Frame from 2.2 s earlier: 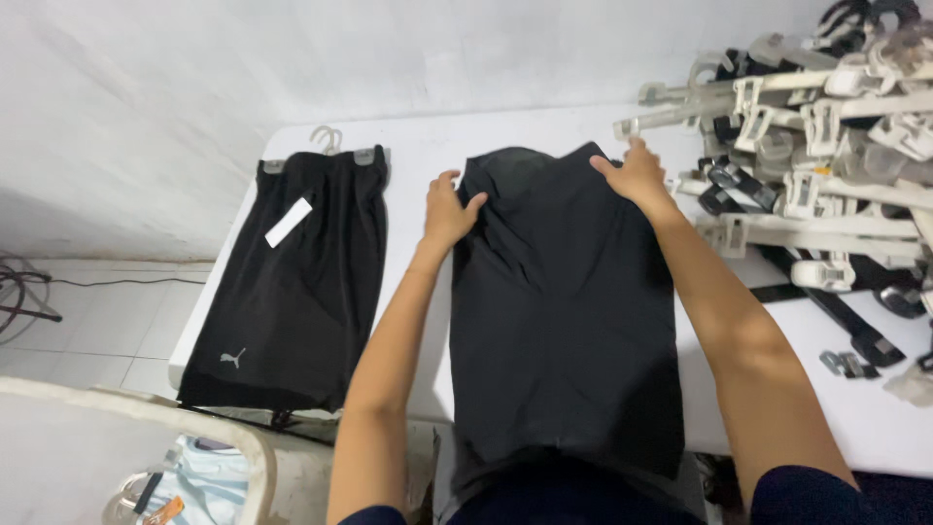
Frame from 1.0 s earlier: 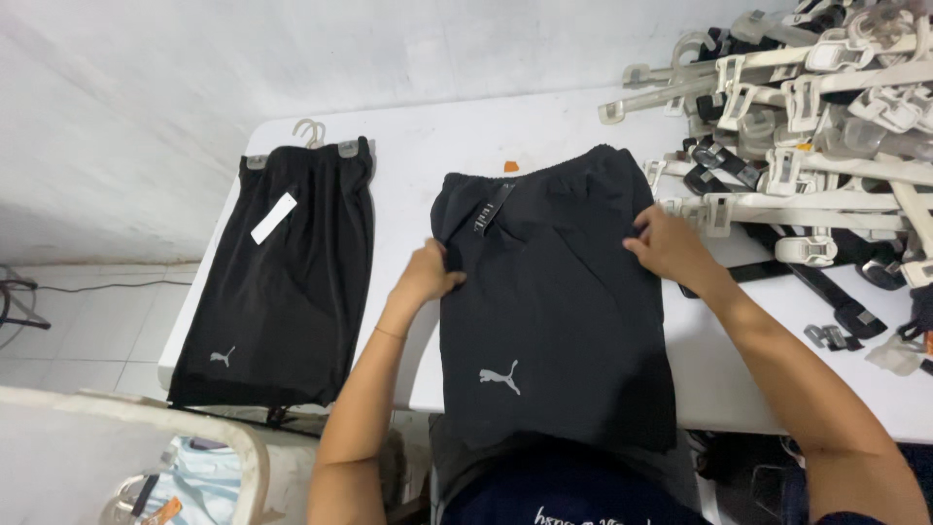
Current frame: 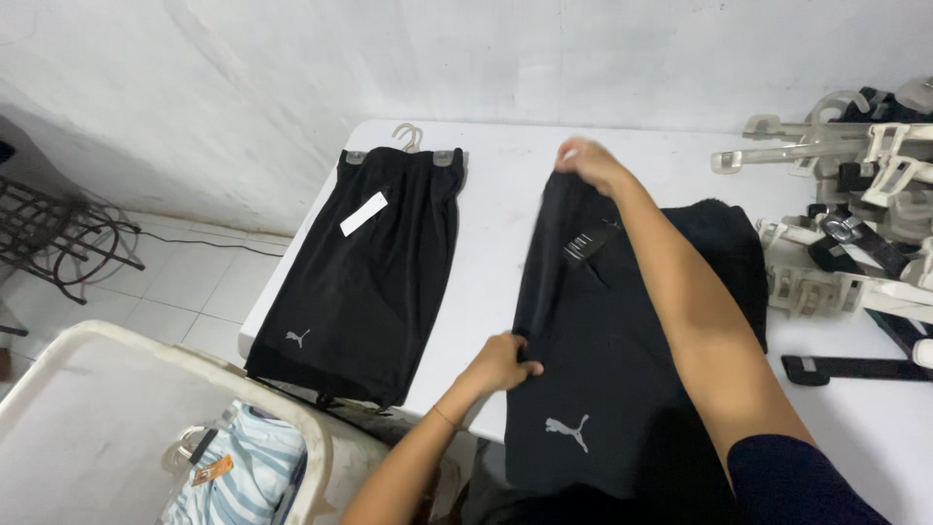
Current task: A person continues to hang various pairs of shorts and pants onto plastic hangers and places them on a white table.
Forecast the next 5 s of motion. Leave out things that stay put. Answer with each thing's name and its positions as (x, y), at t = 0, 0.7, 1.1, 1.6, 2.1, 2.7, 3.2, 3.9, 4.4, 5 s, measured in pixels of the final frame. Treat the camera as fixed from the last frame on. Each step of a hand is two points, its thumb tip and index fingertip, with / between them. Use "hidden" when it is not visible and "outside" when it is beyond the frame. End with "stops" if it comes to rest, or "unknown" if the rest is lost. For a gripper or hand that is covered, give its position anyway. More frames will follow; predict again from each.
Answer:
black Puma shorts with black tag: (620, 343) (632, 338) (629, 336) (662, 352) (670, 358) (654, 359) (673, 370) (667, 394) (675, 401) (676, 400)
black plastic clip hanger: (897, 369) (897, 369) (897, 369) (897, 369) (897, 369) (897, 369) (897, 369) (897, 369) (897, 369) outside
left hand: (540, 365)/(524, 352) (755, 456)/(736, 424) (785, 469)/(764, 459) (791, 520)/(794, 489) (621, 306)/(608, 281) (577, 197)/(552, 209) (562, 282)/(572, 271) (567, 321)/(566, 303) (579, 379)/(589, 360) (848, 396)/(852, 354)
right hand: (554, 166)/(555, 158) (699, 188)/(734, 185) (737, 177)/(736, 187) (755, 181)/(755, 172) (715, 234)/(740, 197) (735, 200)/(758, 208) (793, 301)/(757, 255) (775, 352)/(773, 339) (788, 432)/(770, 393) outside

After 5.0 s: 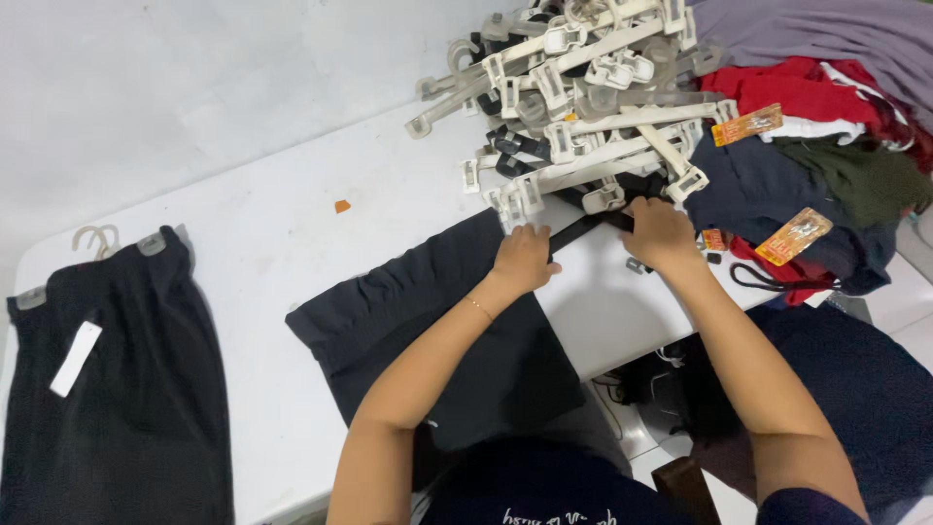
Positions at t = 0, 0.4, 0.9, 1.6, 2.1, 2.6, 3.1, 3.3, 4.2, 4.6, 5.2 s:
black plastic clip hanger: (598, 220) (602, 220) (578, 230) (556, 216) (550, 219) (552, 212) (571, 220) (529, 224) (400, 274) (408, 279) (395, 270)
left hand: (556, 263)/(545, 233) (559, 264)/(548, 244) (517, 243)/(520, 233) (505, 206)/(503, 195) (462, 205)/(462, 199) (546, 238)/(541, 228) (507, 260)/(511, 247) (424, 251)/(423, 251) (328, 337)/(305, 312) (331, 340)/(312, 318) (319, 333)/(316, 321)
right hand: (624, 232)/(630, 215) (641, 215)/(637, 204) (621, 232)/(622, 210) (615, 224)/(610, 218) (613, 227)/(612, 214) (619, 221)/(622, 216) (635, 224)/(623, 211) (599, 221)/(583, 211) (326, 330)/(326, 309) (326, 328)/(350, 315) (327, 331)/(335, 313)

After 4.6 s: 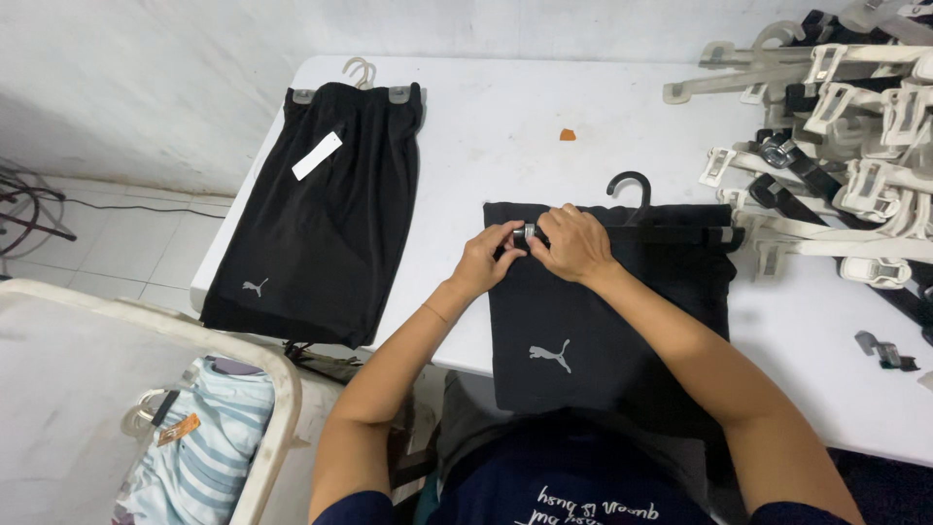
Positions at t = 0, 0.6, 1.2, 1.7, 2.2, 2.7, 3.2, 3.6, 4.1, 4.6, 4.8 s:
black plastic clip hanger: (634, 233) (633, 219) (640, 238) (617, 242) (615, 241) (614, 237) (611, 229) (613, 235) (612, 239) (614, 237) (614, 230)
left hand: (523, 250)/(520, 223) (521, 239)/(521, 228) (505, 257)/(505, 245) (495, 251)/(483, 219) (495, 242)/(484, 222) (507, 240)/(503, 229) (504, 233)/(496, 218) (698, 248)/(706, 223) (690, 267)/(700, 239) (709, 266)/(706, 237) (713, 239)/(704, 222)
right hand: (527, 238)/(549, 239) (532, 241)/(542, 229) (524, 262)/(535, 236) (512, 256)/(522, 236) (519, 242)/(526, 226) (518, 242)/(516, 232) (718, 254)/(721, 232) (712, 251)/(718, 226) (712, 252)/(711, 235) (694, 291)/(738, 256) (705, 322)/(718, 277)

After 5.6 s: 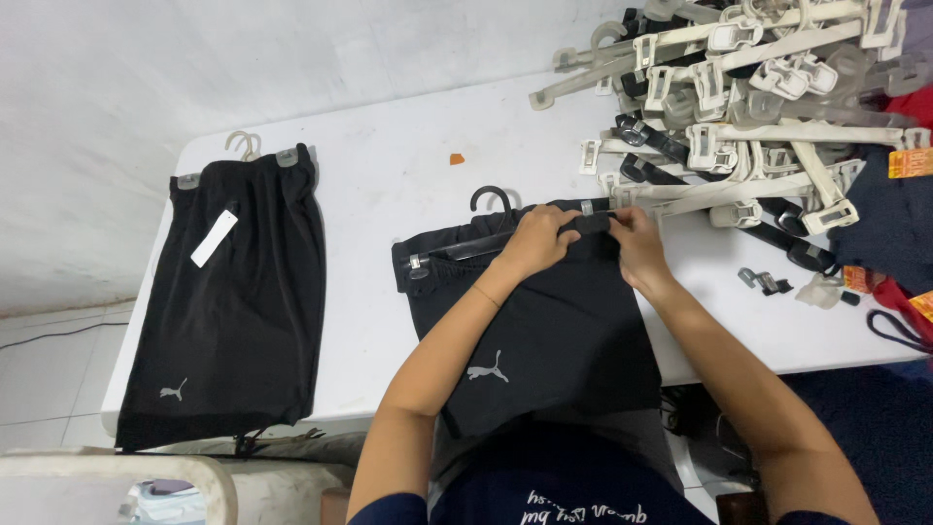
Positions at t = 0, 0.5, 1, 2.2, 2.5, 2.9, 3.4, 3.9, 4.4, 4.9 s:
black Puma shorts with black tag: (528, 309) (526, 310) (527, 309) (506, 262) (433, 253) (327, 261) (283, 264) (241, 278) (223, 280) (234, 278)
black plastic clip hanger: (504, 238) (504, 238) (503, 243) (465, 122) (416, 107) (310, 121) (249, 133) (237, 152) (226, 155) (234, 158)
left hand: (579, 231)/(579, 213) (578, 236)/(577, 220) (582, 240)/(573, 229) (453, 412)/(471, 383) (351, 397)/(328, 392) (248, 429)/(246, 388) (240, 364)/(178, 395) (146, 372)/(97, 405) (179, 317)/(122, 354) (192, 311)/(158, 342)
right hand: (608, 218)/(610, 215) (598, 232)/(612, 210) (582, 256)/(587, 214) (535, 114)/(540, 103) (483, 102)/(487, 88) (372, 119)/(374, 105) (306, 127)/(313, 119) (286, 146)/(295, 139) (246, 169)/(252, 131) (250, 168)/(256, 143)

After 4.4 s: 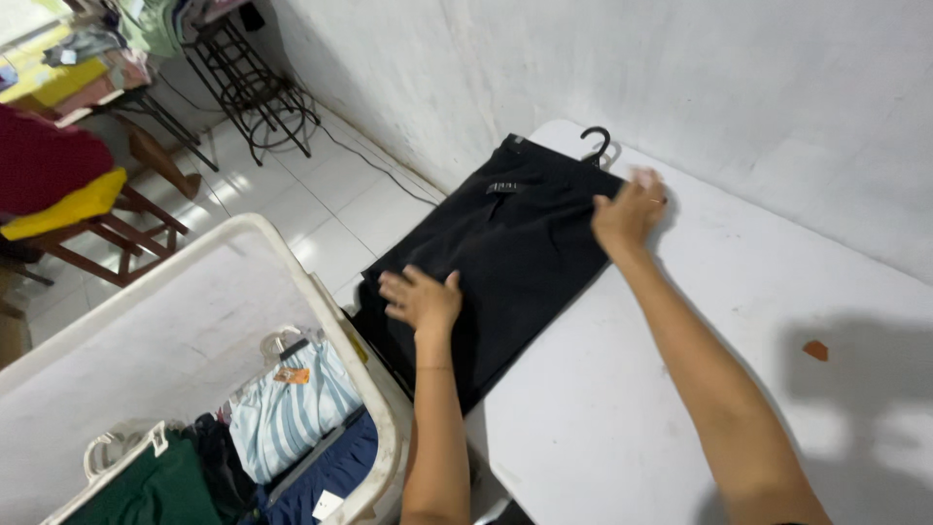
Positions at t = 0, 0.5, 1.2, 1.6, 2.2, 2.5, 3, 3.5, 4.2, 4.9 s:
black Puma shorts with black tag: (499, 260) (483, 291) stops
left hand: (456, 277)/(406, 271) (468, 283)/(429, 279) (481, 293)/(443, 282) (484, 310)/(452, 295) outside/(722, 480) outside outside unknown
right hand: (597, 196)/(634, 171) (598, 193)/(622, 175) (546, 197)/(559, 178) (499, 324)/(500, 289) outside outside outside outside outside outside

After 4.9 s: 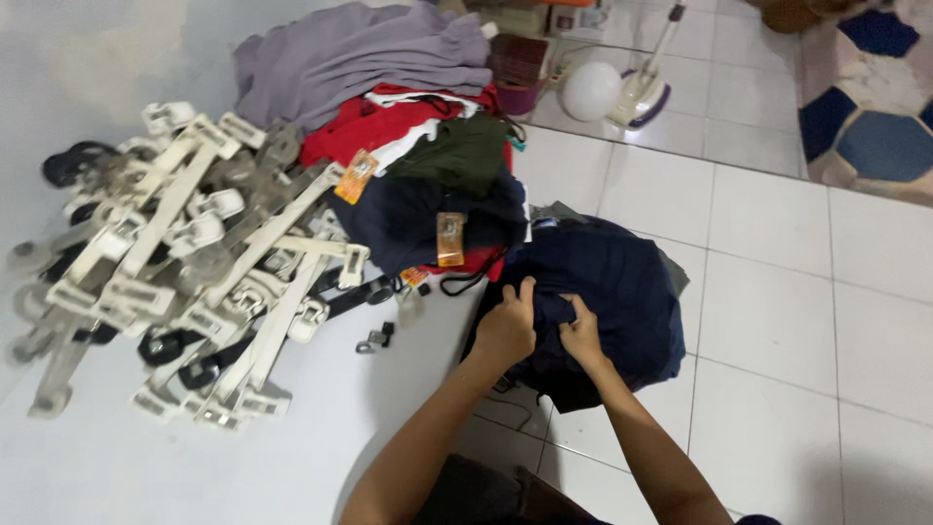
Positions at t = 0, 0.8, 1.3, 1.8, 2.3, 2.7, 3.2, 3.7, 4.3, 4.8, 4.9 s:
navy blue shorts: (586, 306) (353, 495) outside outside outside outside outside outside outside outside outside
left hand: (518, 328)/(530, 280) outside/(274, 512) outside outside outside outside outside outside outside outside outside
right hand: (560, 316)/(555, 300) (386, 423)/(350, 412) outside outside (114, 483)/(130, 459) (70, 447)/(70, 435) (137, 516)/(152, 467) (174, 511)/(187, 482) outside/(158, 513) outside outside

